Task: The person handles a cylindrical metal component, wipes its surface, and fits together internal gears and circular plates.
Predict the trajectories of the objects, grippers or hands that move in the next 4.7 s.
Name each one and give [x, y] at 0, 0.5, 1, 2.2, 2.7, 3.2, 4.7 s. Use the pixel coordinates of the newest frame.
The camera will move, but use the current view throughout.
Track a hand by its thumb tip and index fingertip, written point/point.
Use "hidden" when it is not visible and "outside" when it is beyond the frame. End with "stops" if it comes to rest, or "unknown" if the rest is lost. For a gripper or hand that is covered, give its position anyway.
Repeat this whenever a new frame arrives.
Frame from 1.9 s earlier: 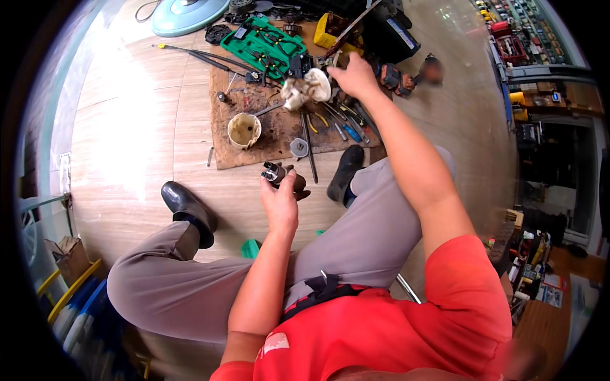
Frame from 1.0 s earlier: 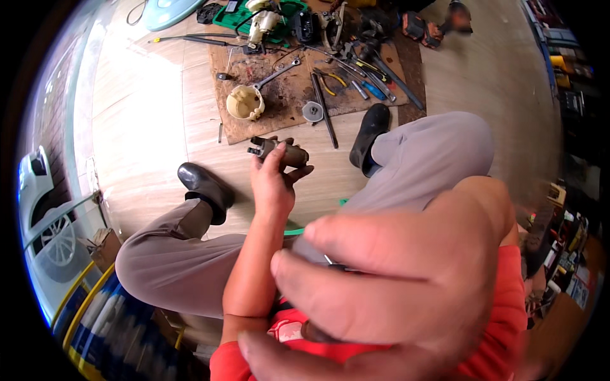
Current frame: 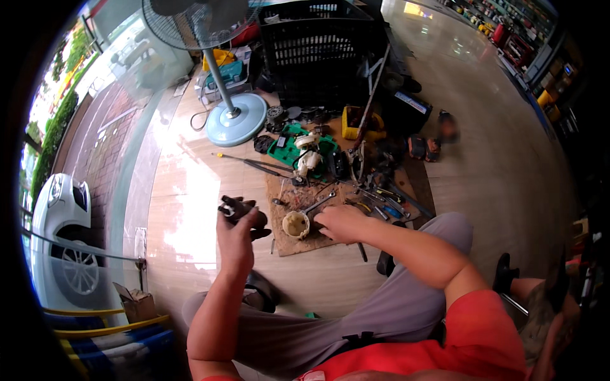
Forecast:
cylindrical metal fuel pump: [243, 211] [249, 221] [287, 244] [322, 264] [323, 264] [322, 267] [320, 256]
left hand: [252, 210]/[243, 200] [265, 223]/[254, 209] [304, 250]/[295, 238] [327, 273]/[318, 256] [325, 274]/[318, 256] [328, 277]/[322, 256] [327, 272]/[314, 262]
right hand: [324, 231]/[325, 225] [321, 235]/[325, 224] [329, 189]/[331, 176] [330, 275]/[319, 255] [328, 271]/[319, 254] [327, 274]/[316, 256] [326, 245]/[323, 238]

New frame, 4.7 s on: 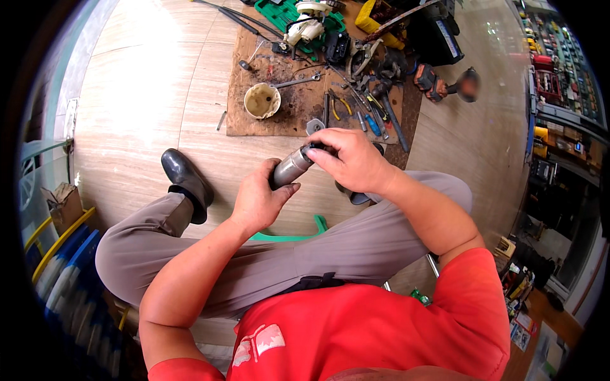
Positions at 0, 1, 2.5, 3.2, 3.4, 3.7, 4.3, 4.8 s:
cylindrical metal fuel pump: [295, 165] [305, 148] [315, 147] [314, 134] [313, 138] [314, 147] [316, 145] [316, 158]
left hand: [296, 187]/[279, 166] [296, 179]/[283, 152] [307, 175]/[301, 135] [297, 159]/[289, 133] [305, 164]/[293, 137] [306, 167]/[296, 147] [293, 154]/[302, 140] [296, 158]/[304, 141]
right hand: [312, 156]/[310, 143] [330, 123]/[326, 128] [333, 118]/[323, 130] [341, 105]/[334, 121] [342, 108]/[343, 122] [342, 115]/[345, 125] [325, 164]/[322, 125] [315, 180]/[315, 143]

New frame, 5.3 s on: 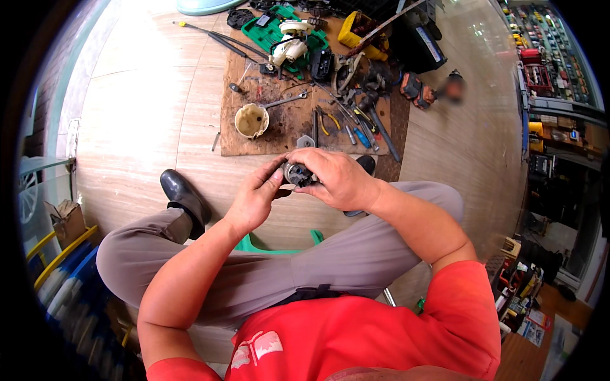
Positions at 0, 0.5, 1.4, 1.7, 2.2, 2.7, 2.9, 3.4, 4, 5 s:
cylindrical metal fuel pump: [297, 173] [302, 155] [294, 161] [295, 169] [293, 178] [295, 190] [294, 190] [294, 192] [293, 190] [300, 172]
left hand: [279, 171]/[288, 156] [284, 170]/[287, 158] [293, 186]/[287, 161] [291, 188]/[284, 160] [291, 193]/[285, 164] [290, 198]/[291, 165] [289, 199]/[291, 165] [291, 196]/[294, 166] [290, 197]/[293, 166] [304, 201]/[299, 183]
right hand: [300, 192]/[293, 158] [308, 152]/[304, 139] [303, 167]/[296, 142] [302, 183]/[293, 152] [301, 197]/[287, 164] [300, 211]/[285, 179] [301, 211]/[286, 180] [301, 212]/[286, 183] [300, 212]/[294, 180] [307, 154]/[300, 147]

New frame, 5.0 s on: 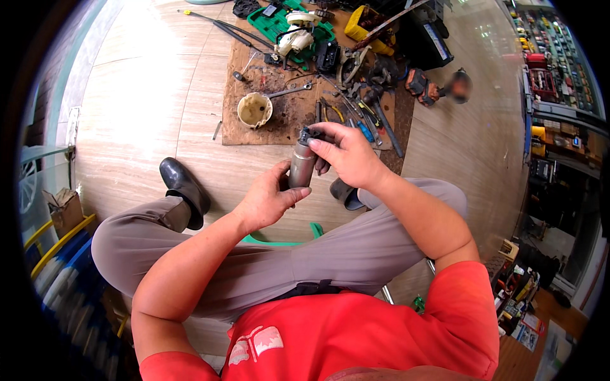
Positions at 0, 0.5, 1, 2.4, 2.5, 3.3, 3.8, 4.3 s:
cylindrical metal fuel pump: [303, 162] [298, 162] [295, 164] [284, 166] [284, 166] [305, 146] stops
left hand: [306, 192]/[301, 174] [306, 191]/[303, 172] [305, 193]/[305, 168] [293, 184]/[295, 170] [293, 185]/[294, 170] [283, 157]/[304, 172] [279, 153]/[308, 172] [286, 156]/[307, 171]
right hand: [311, 143]/[304, 136] [309, 151]/[299, 135] [310, 171]/[294, 140] [290, 184]/[279, 147] [290, 185]/[279, 146] [316, 123]/[309, 132] [318, 121]/[316, 129] [321, 118]/[318, 135]

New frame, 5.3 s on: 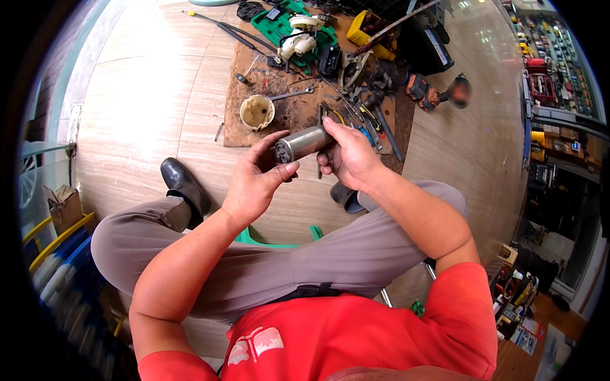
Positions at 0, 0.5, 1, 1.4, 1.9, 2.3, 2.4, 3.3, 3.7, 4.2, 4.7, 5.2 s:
cylindrical metal fuel pump: [304, 144] [300, 150] [301, 149] [301, 139] [305, 143] [299, 151] [300, 154] [298, 162] [297, 161] [290, 169] [302, 154] [295, 158]
left hand: [295, 167]/[289, 135] [300, 173]/[295, 139] [299, 172]/[295, 137] [290, 161]/[283, 130] [301, 168]/[294, 142] [294, 175]/[294, 146] [294, 174]/[292, 145] [302, 179]/[297, 151] [305, 181]/[308, 168] [310, 197]/[314, 178] [310, 183]/[307, 169] [306, 182]/[309, 176]
right hand: [328, 118]/[319, 134] [319, 129]/[310, 145] [320, 127]/[311, 144] [327, 116]/[325, 124] [327, 121]/[327, 120] [306, 167]/[301, 133] [305, 171]/[300, 138] [306, 179]/[295, 145] [307, 179]/[294, 145] [303, 181]/[291, 149] [305, 164]/[299, 145] [309, 161]/[295, 146]

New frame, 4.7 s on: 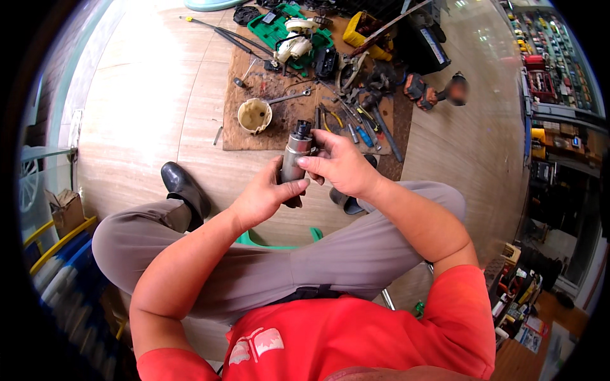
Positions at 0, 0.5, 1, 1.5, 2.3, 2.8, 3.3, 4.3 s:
cylindrical metal fuel pump: [296, 155] [290, 159] [290, 162] [290, 164] [292, 167] [288, 169] [292, 171] [347, 88]
left hand: [305, 183]/[303, 170] [302, 183]/[305, 177] [300, 188]/[303, 171] [303, 188]/[308, 180] [301, 191]/[305, 179] [307, 194]/[307, 186] [309, 201]/[308, 188] [282, 198]/[275, 183]
right hand: [300, 164]/[294, 146] [303, 161]/[290, 148] [300, 167]/[289, 149] [304, 165]/[289, 149] [300, 174]/[289, 152] [305, 165]/[289, 155] [295, 174]/[288, 151] [362, 63]/[336, 69]

